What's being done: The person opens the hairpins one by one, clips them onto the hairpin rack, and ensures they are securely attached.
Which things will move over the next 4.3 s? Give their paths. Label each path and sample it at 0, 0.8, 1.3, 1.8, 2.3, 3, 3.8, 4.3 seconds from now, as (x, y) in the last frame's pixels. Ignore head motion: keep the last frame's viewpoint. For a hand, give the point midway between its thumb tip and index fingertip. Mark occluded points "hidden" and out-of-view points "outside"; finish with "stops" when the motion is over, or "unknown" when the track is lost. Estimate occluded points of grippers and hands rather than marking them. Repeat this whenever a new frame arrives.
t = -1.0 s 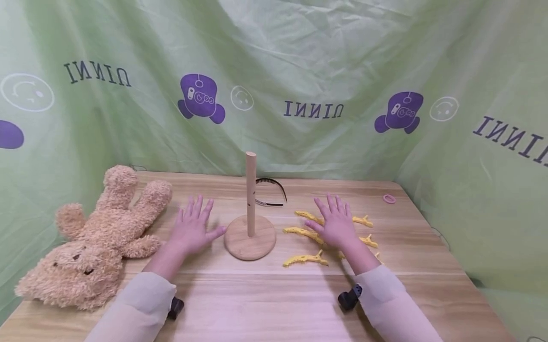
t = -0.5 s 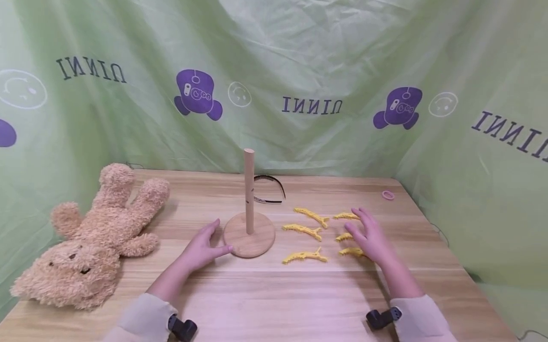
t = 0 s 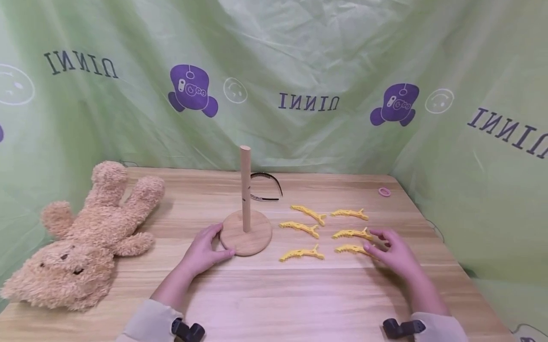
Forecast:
yellow hair clip: (352, 249) (354, 247) (326, 227) (281, 217) (258, 220) (250, 223) stops
right hand: (369, 240) (370, 254) (340, 236) (297, 225) (271, 225) (263, 227) (282, 220) (323, 220)

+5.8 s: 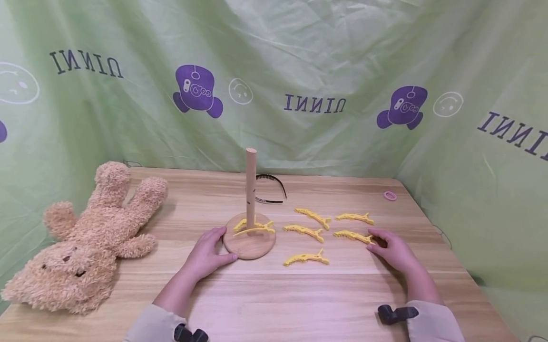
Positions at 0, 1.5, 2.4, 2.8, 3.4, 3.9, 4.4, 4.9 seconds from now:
yellow hair clip: (353, 236) (285, 216) (254, 221) stops
right hand: (369, 240) (301, 221) (267, 223) (266, 225) (278, 221) (317, 216) (354, 215) (367, 218)

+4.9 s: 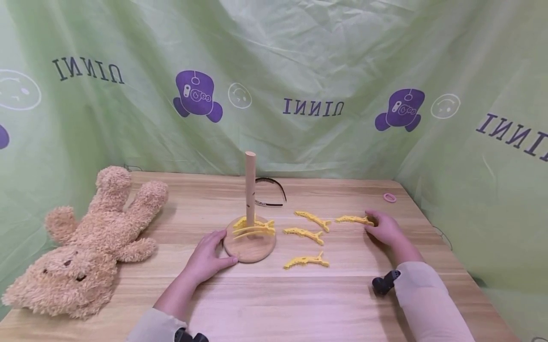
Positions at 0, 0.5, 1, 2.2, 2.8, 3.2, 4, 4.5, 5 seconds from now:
yellow hair clip: (355, 219) (354, 218) (348, 214) (283, 213) (256, 217) (253, 220) stops
right hand: (367, 220) (368, 224) (361, 221) (300, 219) (273, 219) (268, 221) (277, 220) (308, 238) (319, 259)

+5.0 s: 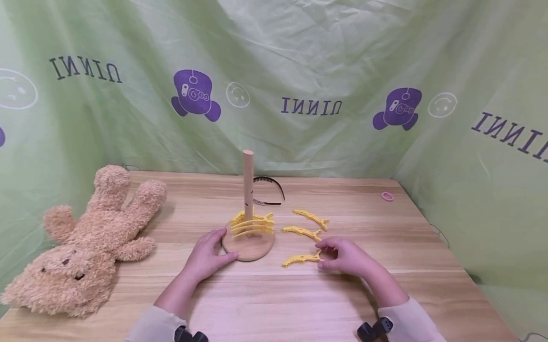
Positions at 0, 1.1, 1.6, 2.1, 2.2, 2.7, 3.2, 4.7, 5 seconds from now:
yellow hair clip: (303, 257) (303, 235) (291, 212) (265, 207) (259, 206) (252, 209) stops
right hand: (317, 257) (319, 240) (308, 222) (280, 213) (276, 212) (267, 214) (265, 215) (308, 218) (314, 228)

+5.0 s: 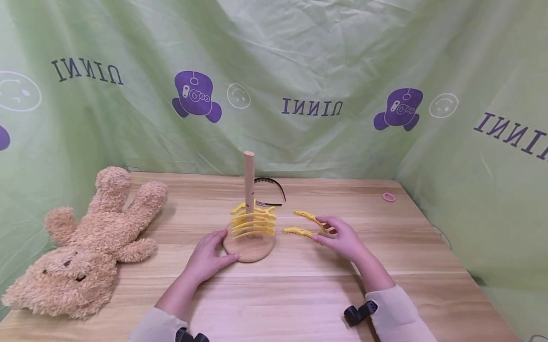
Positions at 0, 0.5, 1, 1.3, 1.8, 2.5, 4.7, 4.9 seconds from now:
yellow hair clip: (302, 232) (303, 233) (302, 232) (303, 231) (305, 213) (282, 198) (253, 207) (253, 207)
right hand: (315, 229) (317, 237) (317, 238) (318, 238) (322, 217) (302, 202) (274, 203) (284, 201)

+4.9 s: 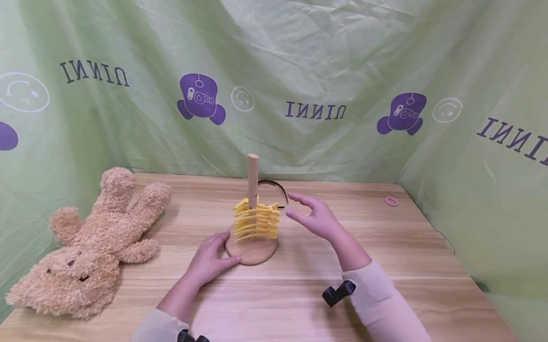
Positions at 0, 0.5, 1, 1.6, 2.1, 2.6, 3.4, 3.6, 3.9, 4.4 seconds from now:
yellow hair clip: (314, 220) (314, 220) (314, 220) (315, 220) (316, 215) (306, 200) (269, 195) (259, 195) (256, 197) (255, 201)
right hand: (288, 204) (315, 213) (325, 223) (328, 227) (329, 221) (323, 206) (288, 197) (278, 197) (274, 200) (273, 202)

